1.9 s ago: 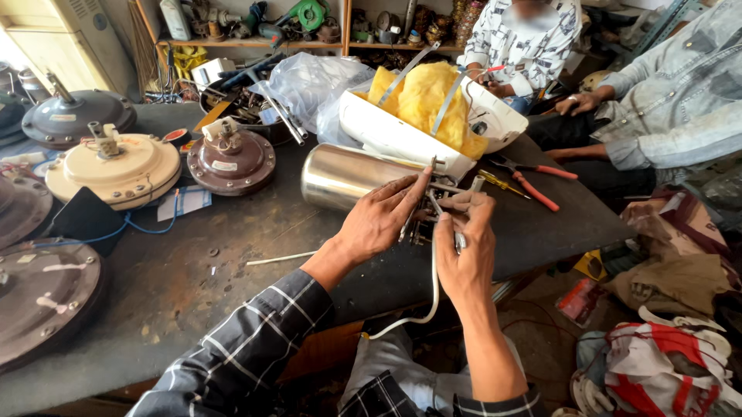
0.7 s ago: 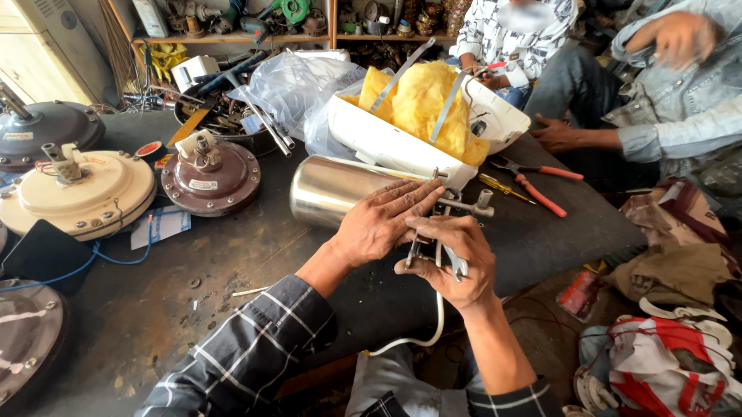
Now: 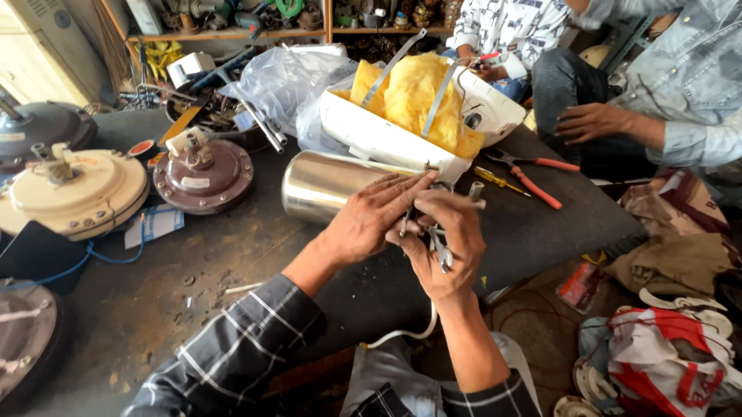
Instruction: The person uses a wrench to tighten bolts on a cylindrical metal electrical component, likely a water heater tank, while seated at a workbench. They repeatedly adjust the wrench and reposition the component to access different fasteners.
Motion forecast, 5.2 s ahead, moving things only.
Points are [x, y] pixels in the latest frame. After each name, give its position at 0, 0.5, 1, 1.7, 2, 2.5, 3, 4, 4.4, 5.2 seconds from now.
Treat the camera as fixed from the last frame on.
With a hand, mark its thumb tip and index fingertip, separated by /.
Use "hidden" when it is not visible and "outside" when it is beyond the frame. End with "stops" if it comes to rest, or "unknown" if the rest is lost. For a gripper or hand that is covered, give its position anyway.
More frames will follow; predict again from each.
stainless steel heater tank with flange, pipes and white cord: [345, 190] [351, 194] [354, 195] [352, 197] [352, 198] [356, 201] [364, 204] [369, 211] [373, 219] [366, 221]
silver open-ended wrench: [439, 247] [440, 282] [468, 255] [460, 188] [458, 182] [462, 178] [467, 177] [463, 168] [484, 190] [519, 227]
dark steel open-ended wrench: hidden hidden [400, 212] [376, 184] [375, 207] [386, 230] [399, 223] [396, 219] [404, 217] [398, 218]
left hand: [415, 224]/[430, 170] [423, 233]/[436, 185] [419, 210]/[430, 186] [396, 187]/[396, 192] [398, 200]/[407, 186] [404, 217]/[398, 176] [414, 213]/[399, 162] [418, 199]/[392, 153] [425, 203]/[398, 156] [409, 218]/[389, 179]
right hand: [389, 234]/[422, 202] [420, 260]/[423, 269] [459, 268]/[461, 259] [471, 167]/[470, 150] [470, 159]/[469, 143] [470, 159]/[470, 144] [471, 157]/[471, 142] [452, 159]/[457, 149] [451, 307]/[446, 303] [504, 252]/[503, 236]

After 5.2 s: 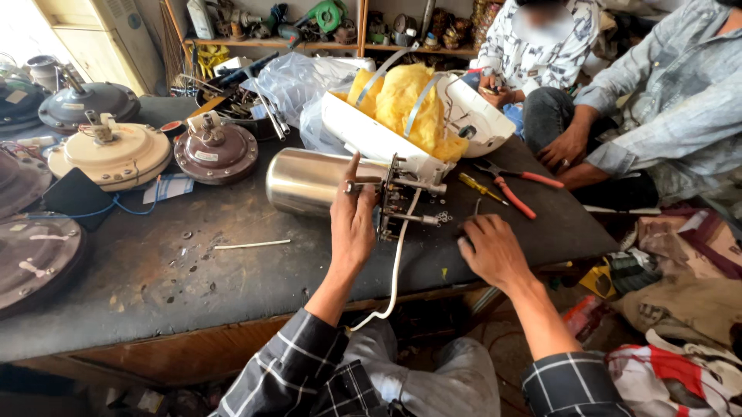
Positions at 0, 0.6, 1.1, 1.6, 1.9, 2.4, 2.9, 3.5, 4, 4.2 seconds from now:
dark steel open-ended wrench: [359, 185] [366, 179] [365, 177] [368, 172] [368, 171] [365, 171] [367, 169] [365, 168] [363, 169] [354, 176]
left hand: [368, 185]/[356, 152] [376, 179]/[374, 152] [376, 177]/[377, 151] [378, 173]/[380, 148] [378, 173]/[379, 148] [376, 172]/[378, 148] [376, 172]/[378, 147] [375, 170]/[377, 147] [371, 170]/[376, 149] [360, 171]/[373, 163]
right hand: [465, 238]/[466, 223] [402, 190]/[410, 178] [408, 180]/[405, 179] [411, 178]/[412, 182] [411, 173]/[409, 174] [408, 180]/[415, 178] [404, 180]/[411, 165] [402, 185]/[405, 169] [404, 184]/[408, 171] [442, 184]/[448, 171]

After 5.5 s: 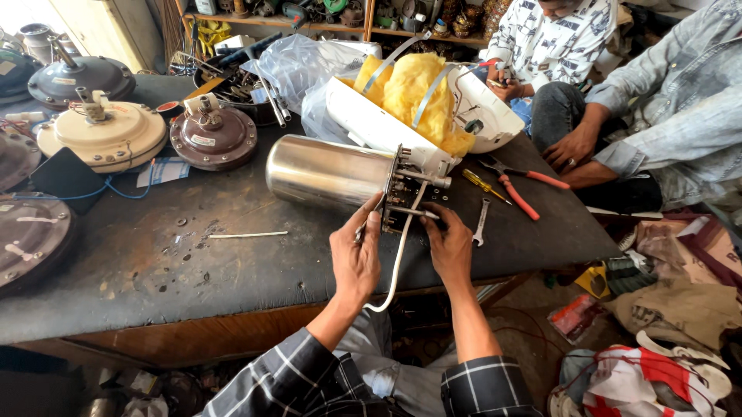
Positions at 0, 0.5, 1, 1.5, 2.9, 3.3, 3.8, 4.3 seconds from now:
stainless steel heater tank with flange, pipes and white cord: [336, 174] [336, 176] [337, 173] [335, 189] [337, 185] stops
silver open-ended wrench: [481, 221] [481, 221] [481, 221] [481, 221] [514, 216] [485, 163] [436, 128] [435, 115]
dark steel open-ended wrench: [368, 220] [374, 209] [380, 200] [377, 198] [395, 151] stops
left hand: [374, 212]/[378, 193] [381, 204]/[382, 180] [386, 200]/[384, 173] [386, 190]/[387, 165] [406, 151]/[398, 163] [404, 157]/[394, 163] [405, 155]/[396, 161] [407, 155]/[400, 159]
right hand: [424, 217]/[427, 204] [458, 208]/[462, 192] [404, 231]/[417, 189] [375, 218]/[403, 191] [503, 214]/[505, 208] [532, 128]/[533, 106] [464, 91]/[444, 86] [435, 101]/[430, 108]

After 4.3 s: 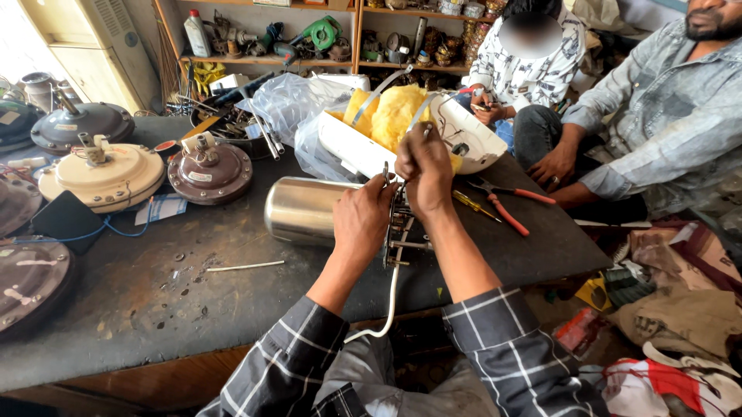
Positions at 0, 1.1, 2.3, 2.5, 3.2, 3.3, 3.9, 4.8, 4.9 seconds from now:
stainless steel heater tank with flange, pipes and white cord: [328, 212] [336, 198] [331, 198] stops
silver open-ended wrench: [417, 145] [420, 156] [420, 213] [419, 224] [436, 182] [434, 174] [389, 199] [431, 177] [430, 175]
left hand: [394, 182]/[388, 187] [388, 182]/[382, 192] [395, 180]/[400, 178] [395, 180]/[397, 176] [388, 181]/[382, 183] [388, 177]/[382, 181] [389, 174]/[385, 171] [388, 177]/[384, 179] [389, 176]/[385, 179]
right hand: [416, 133]/[413, 138] [379, 171]/[418, 140] [369, 230]/[363, 225] [410, 217]/[416, 207] [448, 168]/[447, 155] [446, 159]/[444, 151] [393, 201]/[388, 195] [446, 153]/[444, 154] [442, 150]/[440, 151]

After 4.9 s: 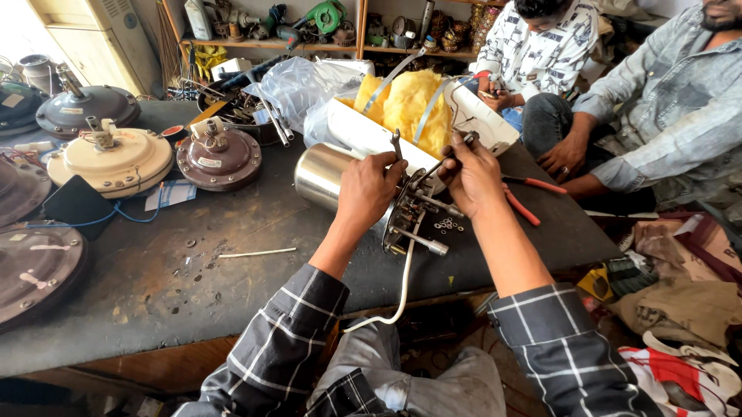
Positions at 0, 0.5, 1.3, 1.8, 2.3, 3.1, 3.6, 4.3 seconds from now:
silver open-ended wrench: [445, 161] [439, 245] hidden hidden hidden hidden hidden hidden
right hand: [458, 135]/[455, 136] [437, 237]/[435, 239] [418, 180]/[428, 181] [432, 182]/[432, 183] [424, 191]/[437, 171] [420, 187]/[426, 179] stops

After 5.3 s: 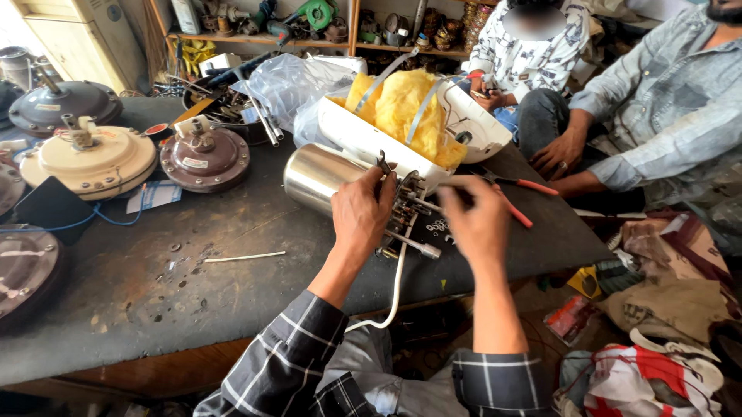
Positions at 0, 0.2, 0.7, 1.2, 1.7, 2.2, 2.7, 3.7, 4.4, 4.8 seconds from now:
dark steel open-ended wrench: [384, 166] [387, 167] [386, 166] [385, 164] [384, 165] [383, 166] [385, 167] [355, 185] [359, 222] [366, 189]
left hand: [392, 175]/[384, 186] [395, 175]/[390, 178] [394, 174]/[390, 179] [394, 173]/[388, 180] [394, 172]/[385, 184] [392, 173]/[390, 174] [394, 175]/[390, 178] [370, 178]/[369, 172] [373, 209]/[377, 206] [385, 189]/[381, 198]
right hand: [446, 194]/[448, 182] [405, 193]/[413, 181] [408, 193]/[414, 183] [407, 192]/[415, 180] [408, 194]/[413, 179] [406, 191]/[413, 178] [406, 196]/[410, 178] [467, 212]/[475, 207] [456, 230]/[463, 222] [456, 229]/[462, 222]

